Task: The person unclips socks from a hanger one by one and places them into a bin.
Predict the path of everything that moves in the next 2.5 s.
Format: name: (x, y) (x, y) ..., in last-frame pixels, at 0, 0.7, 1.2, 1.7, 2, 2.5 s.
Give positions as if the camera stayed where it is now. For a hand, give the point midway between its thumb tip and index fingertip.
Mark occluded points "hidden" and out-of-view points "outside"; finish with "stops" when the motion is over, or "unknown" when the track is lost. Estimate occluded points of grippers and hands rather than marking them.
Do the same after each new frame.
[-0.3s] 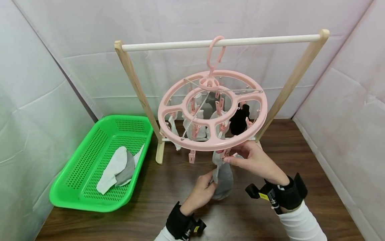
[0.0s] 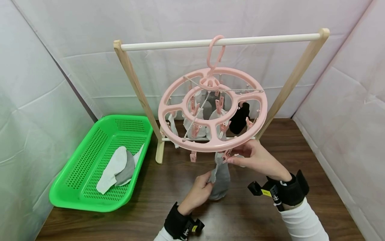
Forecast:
gray sock: (220, 181) (215, 180) (203, 177) (189, 168) (179, 161) (165, 157)
left hand: (217, 174) (213, 176) (200, 169) (187, 162) (176, 159) (162, 154)
right hand: (227, 152) (227, 146) (229, 145) (230, 145) (232, 142) (234, 152)

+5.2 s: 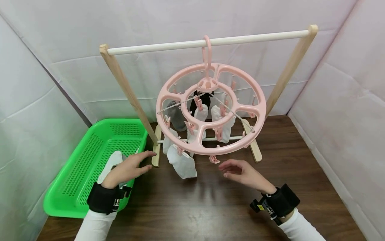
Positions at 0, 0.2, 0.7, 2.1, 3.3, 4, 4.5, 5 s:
white sock: (183, 163) (183, 163) (192, 166) (204, 176) (203, 177) (190, 182) (168, 173) (140, 168)
left hand: (158, 159) (168, 162) (189, 164) (203, 174) (203, 175) (186, 176) (168, 165) (139, 157)
right hand: (223, 169) (222, 173) (221, 177) (209, 153) (211, 149) (211, 148) (211, 149) (215, 147)

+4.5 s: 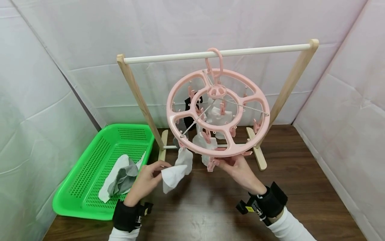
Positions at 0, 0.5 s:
white sock: (173, 177) (146, 170)
left hand: (173, 169) (146, 160)

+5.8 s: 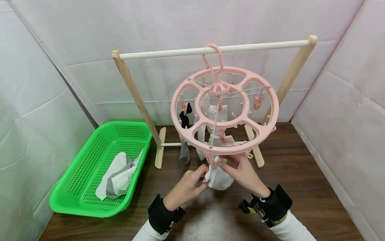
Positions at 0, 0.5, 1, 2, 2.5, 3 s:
white sock: (219, 175) (225, 176) (224, 174) (211, 176) (200, 180) (178, 169)
left hand: (210, 176) (215, 175) (214, 174) (202, 176) (193, 175) (172, 163)

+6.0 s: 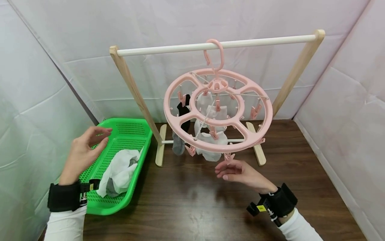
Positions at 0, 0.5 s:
left hand: (114, 136) (130, 142)

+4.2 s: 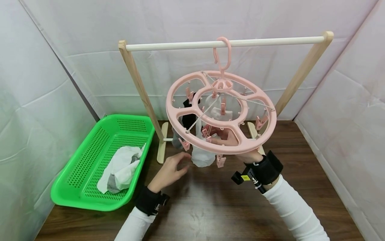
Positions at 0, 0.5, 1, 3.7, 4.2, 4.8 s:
white sock: (203, 154) (203, 156) (201, 164) (177, 167) (172, 169) (160, 162)
left hand: (192, 160) (198, 151) (199, 157) (174, 161) (168, 162) (157, 156)
right hand: (217, 120) (217, 122) (216, 123) (221, 135) (217, 141) (218, 154)

